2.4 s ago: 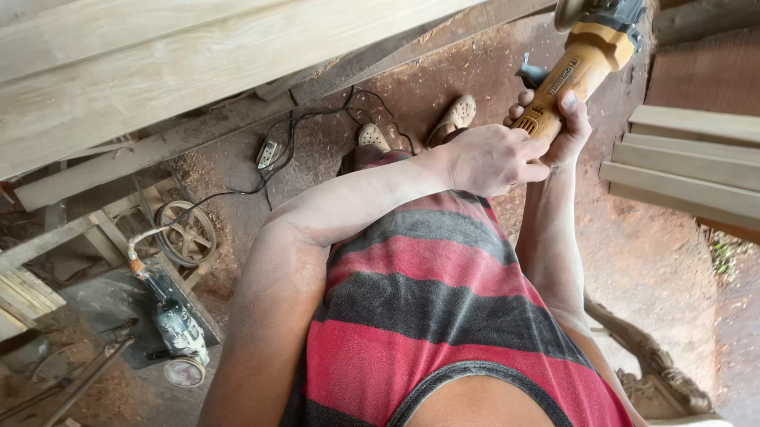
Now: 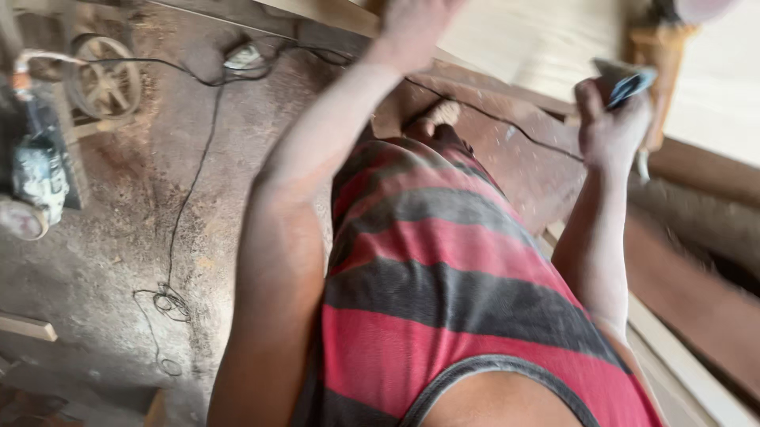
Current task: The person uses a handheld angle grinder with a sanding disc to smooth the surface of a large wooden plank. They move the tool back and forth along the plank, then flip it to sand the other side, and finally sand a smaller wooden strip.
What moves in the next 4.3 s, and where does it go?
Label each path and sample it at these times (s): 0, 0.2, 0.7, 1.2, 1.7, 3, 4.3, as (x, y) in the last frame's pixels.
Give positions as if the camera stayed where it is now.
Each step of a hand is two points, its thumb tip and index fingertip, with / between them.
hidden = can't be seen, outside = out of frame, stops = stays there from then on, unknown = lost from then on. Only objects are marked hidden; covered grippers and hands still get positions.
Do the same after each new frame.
long narrow pale wooden plank: (475, 36) (475, 36) (272, 31) (280, 8) outside outside (699, 178)
left hand: (435, 40)/outside (461, 57)/(513, 13) outside (328, 22)/(354, 22) outside outside (417, 147)/(419, 95)
right hand: (595, 92)/(615, 73) (554, 83)/(564, 62) (582, 92)/(586, 77) (599, 122)/(598, 100) (582, 147)/(614, 135) (492, 161)/(481, 169) (706, 231)/(736, 214)

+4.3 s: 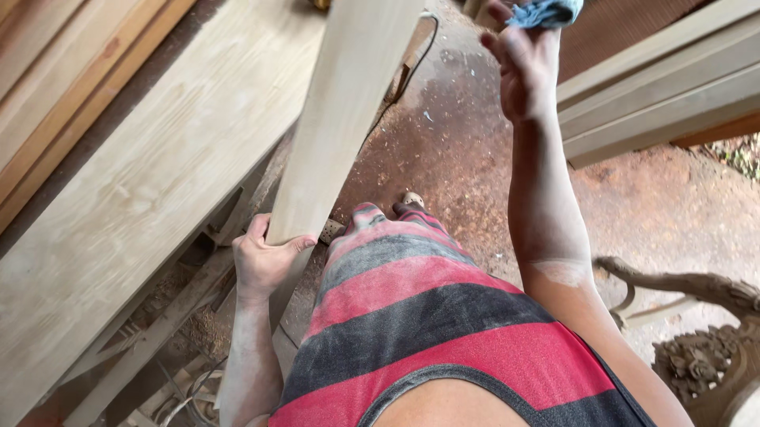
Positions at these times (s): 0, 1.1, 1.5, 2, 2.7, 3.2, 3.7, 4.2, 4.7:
yellow angle grinder: (321, 5) (321, 5) (321, 5) hidden hidden hidden (363, 63) (331, 145) (383, 116)
long narrow pale wooden plank: (350, 101) (282, 227) (269, 264) (217, 223) (213, 222) (210, 218) (210, 226) (184, 225) (184, 225)
left hand: (314, 237)/(284, 215) (216, 252)/(219, 254) (257, 265)/(255, 256) (213, 232)/(205, 216) (225, 231)/(203, 213) (337, 169)/(310, 121) (341, 176)/(311, 144) (348, 148)/(343, 115) (393, 118)/(356, 89)
right hand: (513, 37)/outside (491, 75)/(457, 71) (337, 179)/(326, 181) (448, 165)/(451, 132) (460, 161)/(460, 141) (409, 76)/(407, 57) (383, 85)/(390, 53) (377, 178)/(357, 130) (408, 140)/(399, 111)

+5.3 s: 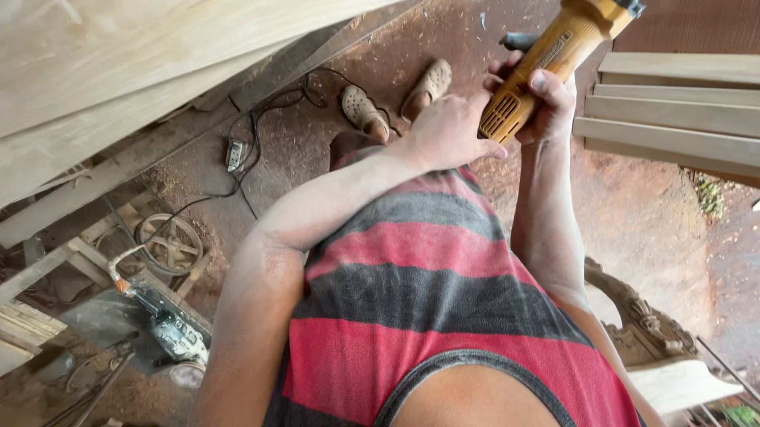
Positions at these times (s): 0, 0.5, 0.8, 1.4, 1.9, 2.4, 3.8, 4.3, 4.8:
yellow angle grinder: (556, 57) (520, 57) (505, 48) (519, 56) (483, 55) (475, 53) (480, 61) (546, 72) outside
long narrow pale wooden plank: (154, 47) (154, 47) (154, 47) (170, 23) (181, 7) (179, 4) (166, 3) (120, 55) (146, 133)
left hand: (507, 159)/(483, 111) (478, 152)/(511, 137) (475, 157)/(502, 127) unknown
right hand: (533, 83)/(520, 49) (502, 83)/(487, 60) (489, 78)/(474, 56) (500, 88)/(486, 68) (473, 100)/(454, 73) (474, 97)/(440, 72) (481, 102)/(451, 80) (533, 108)/(511, 79) (531, 31)/(511, 6)

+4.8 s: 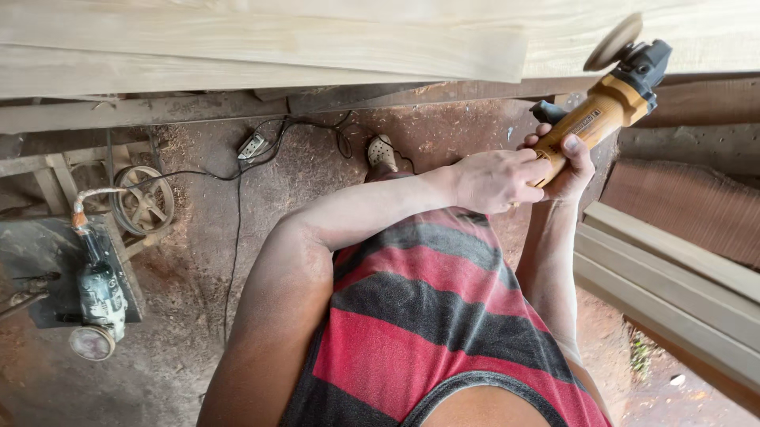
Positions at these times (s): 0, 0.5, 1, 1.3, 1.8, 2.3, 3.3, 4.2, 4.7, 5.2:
yellow angle grinder: (594, 119) (633, 91) (614, 14) (590, 9) (573, 11) (459, 20) stops
long narrow pale wooden plank: (249, 38) (249, 38) (323, 87) (351, 79) (302, 96) (243, 125) (147, 138) (446, 192) (554, 336) (620, 424)
left hand: (517, 202)/(534, 199) (552, 189)/(551, 157) (433, 135)/(433, 74) (412, 117)/(422, 73) (400, 121)/(410, 80) (413, 114)/(406, 76) (97, 97)/(118, 84) (372, 81)/(401, 59) unknown
right hand: (569, 142)/(556, 120) (607, 123)/(585, 74) (595, 59)/(618, 42) (570, 56)/(610, 36) (558, 66)/(602, 40) (469, 145)/(468, 114) (479, 185)/(488, 180) (352, 341)/(349, 352) (309, 385)/(300, 388) (342, 372)/(336, 369)

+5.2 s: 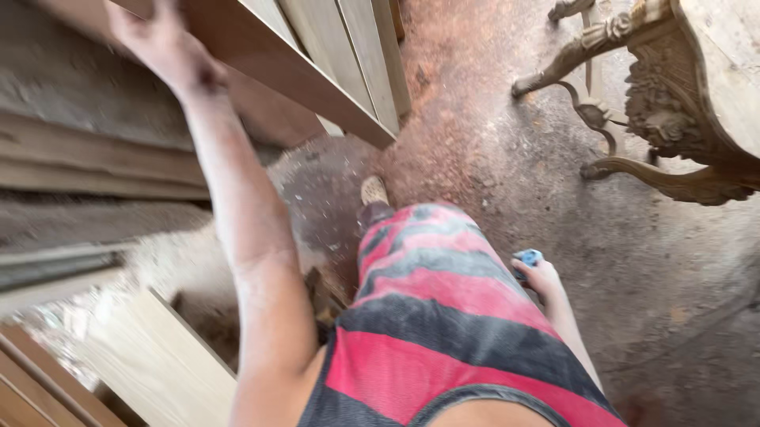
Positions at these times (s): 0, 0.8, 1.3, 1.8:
long narrow pale wooden plank: (267, 65) outside outside outside
right hand: (511, 258)/(516, 256) (536, 232)/(547, 233) (565, 148)/(566, 141) (506, 28)/(507, 20)

